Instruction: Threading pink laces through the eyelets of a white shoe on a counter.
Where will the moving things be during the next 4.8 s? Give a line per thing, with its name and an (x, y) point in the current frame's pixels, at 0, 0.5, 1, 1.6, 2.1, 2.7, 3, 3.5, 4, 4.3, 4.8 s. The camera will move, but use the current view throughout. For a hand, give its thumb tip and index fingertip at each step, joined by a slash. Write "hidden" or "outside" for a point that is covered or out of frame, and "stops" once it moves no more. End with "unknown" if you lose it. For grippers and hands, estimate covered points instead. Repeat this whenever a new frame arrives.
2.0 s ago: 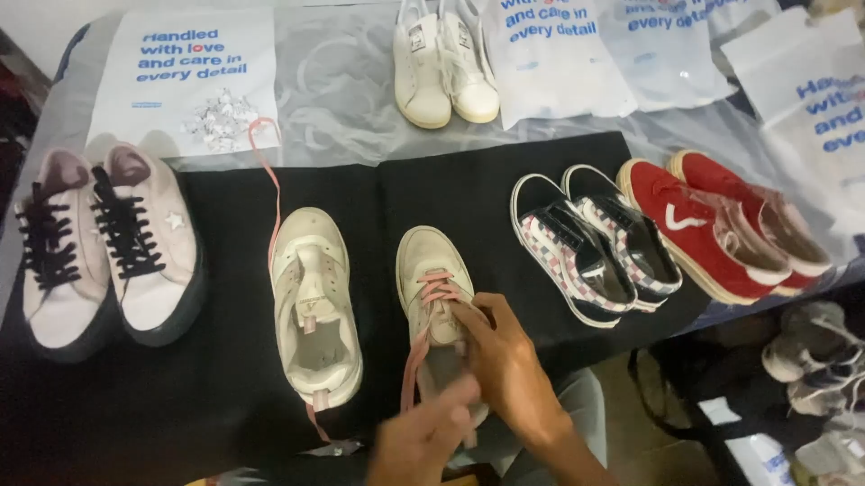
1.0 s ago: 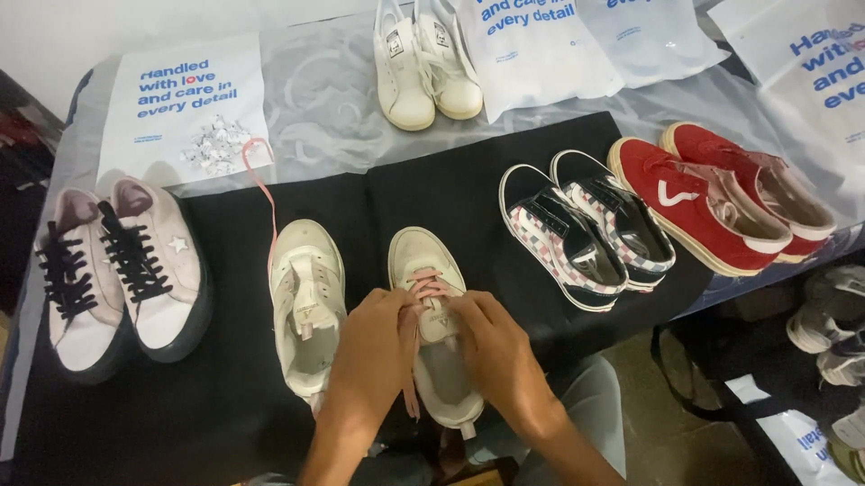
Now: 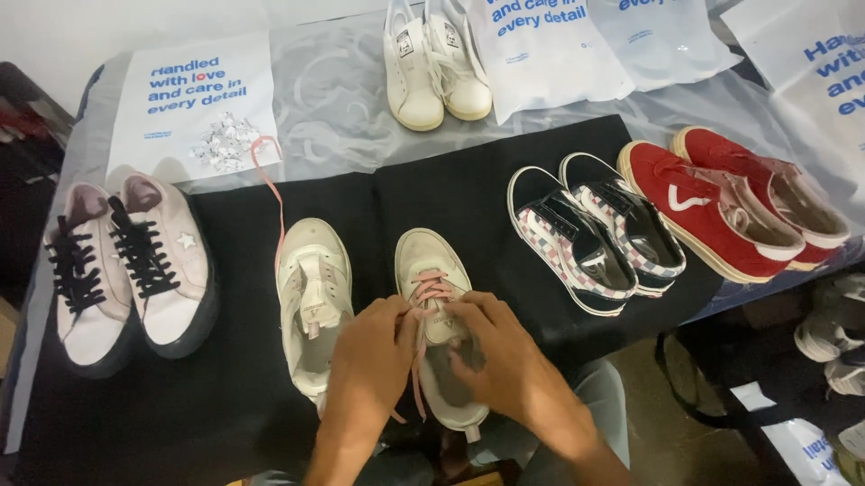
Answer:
white sneaker: (438, 328) (414, 333) (399, 363) (399, 363) (399, 363) (410, 346) (379, 346) (382, 325) (376, 330) (367, 332) (361, 337)
pink shoelace: (430, 290) (417, 292) (450, 368) (409, 297) (418, 297) (411, 292) (397, 289) (400, 284) (394, 285) stops
left hand: (412, 312)/(420, 331) (387, 355)/(399, 379) (404, 438)/(408, 443) outside/(221, 456) (219, 353)/(189, 334) (402, 335)/(399, 302) (375, 322)/(376, 291) (402, 323)/(395, 309) (411, 322)/(393, 308) (405, 320)/(381, 302) (420, 325)/(383, 299)
right hand: (453, 355)/(443, 311) (451, 343)/(430, 319) (421, 356)/(411, 352) (375, 234)/(388, 261) (529, 103)/(520, 124) outside (528, 14)/(520, 38) (433, 258)/(424, 265) (411, 294)/(403, 289) (418, 297)/(405, 292) (420, 291)/(413, 296)

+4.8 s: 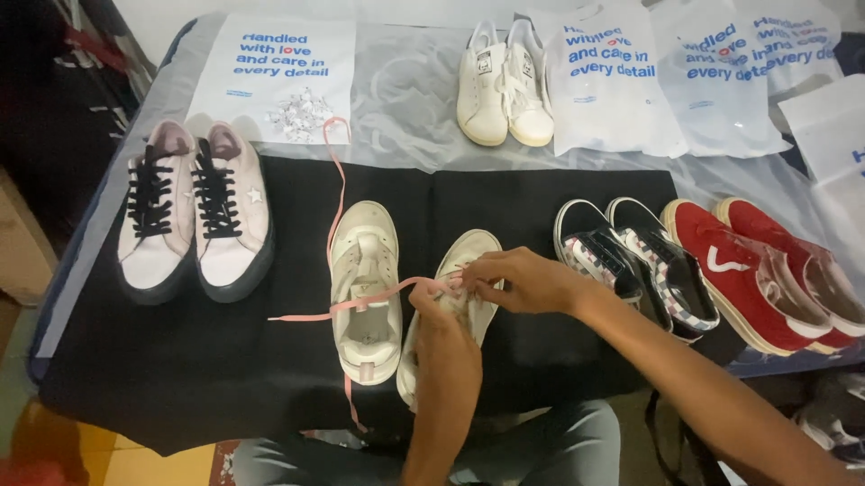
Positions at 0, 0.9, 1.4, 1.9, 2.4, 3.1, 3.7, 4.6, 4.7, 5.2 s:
white sneaker: (457, 308) (446, 301) (443, 303) (442, 304) (442, 300) (439, 304) (428, 298) (449, 290) stops
left hand: (468, 321)/(441, 288) (459, 324)/(428, 283) (457, 316)/(430, 273) (454, 317)/(418, 280) (459, 315)/(419, 279) (457, 311)/(421, 278) (445, 309)/(413, 278) (445, 310)/(428, 274) (446, 311)/(426, 272) (448, 311)/(450, 283)
right hand: (476, 289)/(466, 292) (468, 294)/(455, 299) (475, 292)/(469, 300) (470, 288)/(457, 286) (469, 288)/(457, 291) (460, 293)/(455, 298) (456, 330)/(455, 283) (460, 328)/(468, 291) stops

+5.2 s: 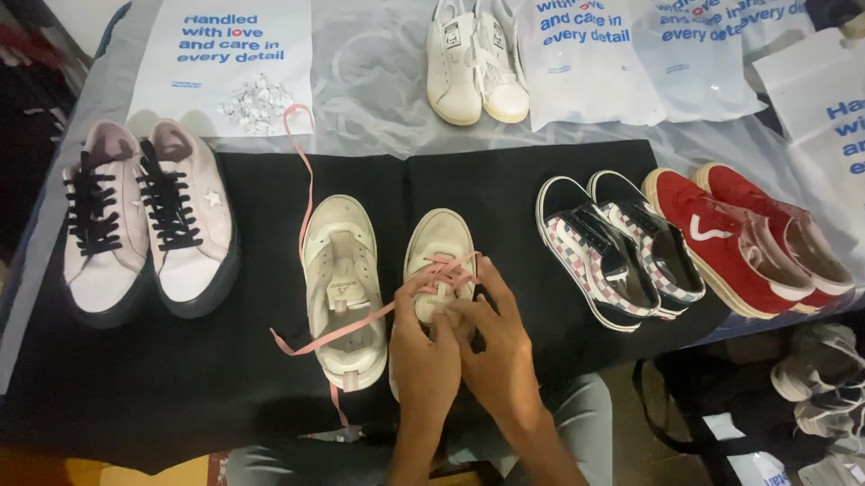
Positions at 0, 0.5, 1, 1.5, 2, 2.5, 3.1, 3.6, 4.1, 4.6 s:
white sneaker: (437, 300) (437, 302) (438, 302) (472, 306) (479, 307) stops
pink shoelace: (441, 274) (442, 275) (445, 275) (474, 274) (480, 275) (489, 272) stops
left hand: (435, 311)/(435, 280) (441, 312)/(438, 283) (440, 312)/(443, 298) (480, 309)/(478, 296) (481, 327)/(477, 296) (483, 310)/(480, 288) (469, 317)/(477, 288) (474, 297)/(472, 280) (468, 294)/(464, 298) (467, 302)/(475, 281)
right hand: (453, 322)/(447, 305) (459, 305)/(450, 281) (456, 297)/(456, 290) (498, 296)/(484, 296) (493, 338)/(486, 297) (502, 317)/(497, 302) (505, 322)/(499, 307) (509, 320)/(497, 307) (490, 316)/(491, 311) (494, 317)/(496, 323)

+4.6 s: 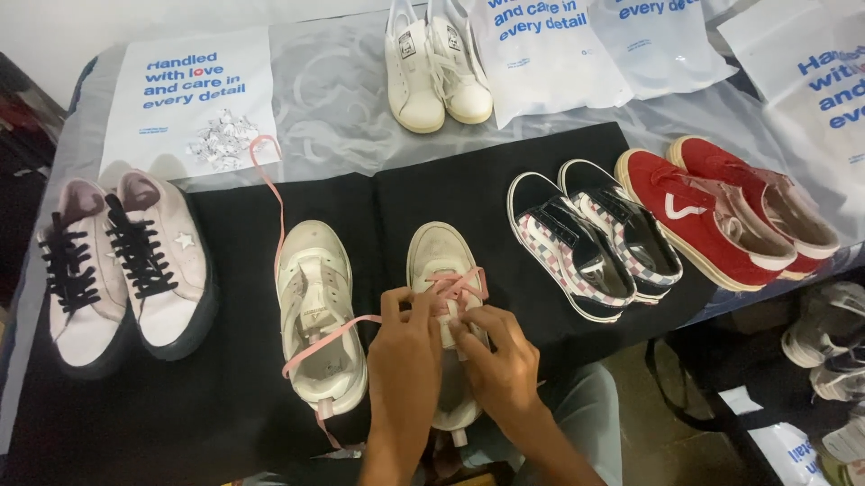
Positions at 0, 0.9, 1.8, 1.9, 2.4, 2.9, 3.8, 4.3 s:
pink shoelace: (450, 285) (437, 285) (440, 289) (440, 288) (441, 299) (437, 305) (441, 308) (448, 309)
left hand: (432, 313)/(438, 291) (439, 360)/(452, 374) (429, 321)/(437, 304) (428, 324)/(431, 309) (435, 340)/(444, 311) (430, 345)/(441, 319) (429, 348)/(438, 334) (431, 347)/(439, 338)
right hand: (458, 326)/(460, 331) (455, 345)/(456, 317) (457, 319)/(454, 311) (458, 320)/(455, 313) (465, 332)/(451, 312) (456, 331)/(447, 323) (630, 380)/(629, 370) (754, 387)/(759, 389)

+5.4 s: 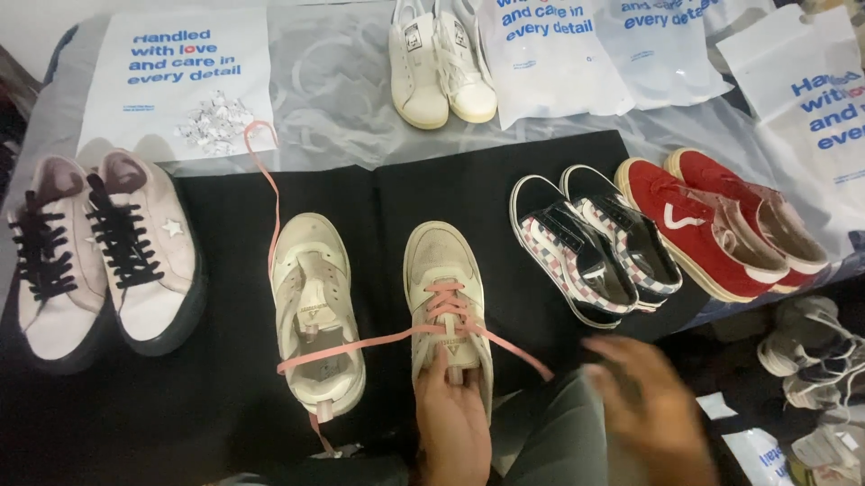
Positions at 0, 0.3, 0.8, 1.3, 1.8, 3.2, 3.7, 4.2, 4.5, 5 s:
pink shoelace: (447, 306) (444, 303) (442, 301) (443, 300) (439, 295) (435, 292) stops
left hand: (434, 348)/(428, 335) (431, 335)/(443, 309) (429, 331)/(436, 312) (433, 332)/(439, 311) (428, 329)/(445, 306) (392, 306)/(372, 350) (344, 332)/(320, 371) (367, 351)/(346, 320) (485, 318)/(460, 321) (463, 328)/(463, 320)
right hand: (592, 372)/(590, 344) (477, 346)/(471, 331) (486, 329)/(486, 337) (472, 317)/(488, 349) (463, 336)/(472, 331) (465, 331)/(480, 335) (468, 331)/(475, 331) (481, 304)/(498, 332) (556, 303)/(565, 324) (754, 278)/(752, 289)

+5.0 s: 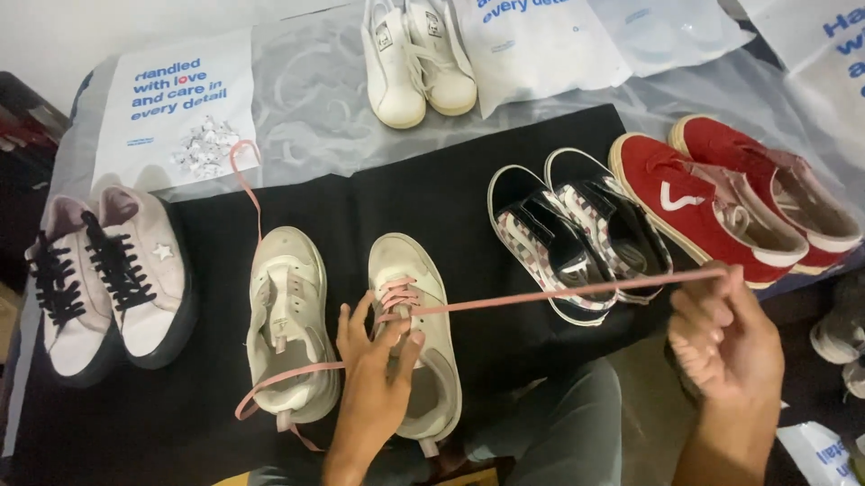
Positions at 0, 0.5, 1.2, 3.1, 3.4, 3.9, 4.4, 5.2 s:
white sneaker: (416, 337) (413, 339) (411, 341) (393, 344) (401, 340) (404, 334) (397, 341) (401, 347)
pink shoelace: (400, 297) (393, 300) (393, 303) (381, 300) (386, 301) (391, 298) (387, 304) (381, 307)
left hand: (416, 339)/(422, 329) (406, 333)/(416, 329) (410, 341)/(412, 329) (429, 484)/(432, 470) (409, 343)/(398, 336) (415, 337)/(403, 329) (409, 385)/(413, 396) (355, 330)/(364, 363)
right hand: (733, 274)/(724, 289) (488, 316)/(477, 311) (425, 322)/(425, 323) (413, 311)/(411, 309) (420, 310)/(416, 308) (415, 328)/(425, 330) (414, 337)/(421, 323) (543, 305)/(555, 328)

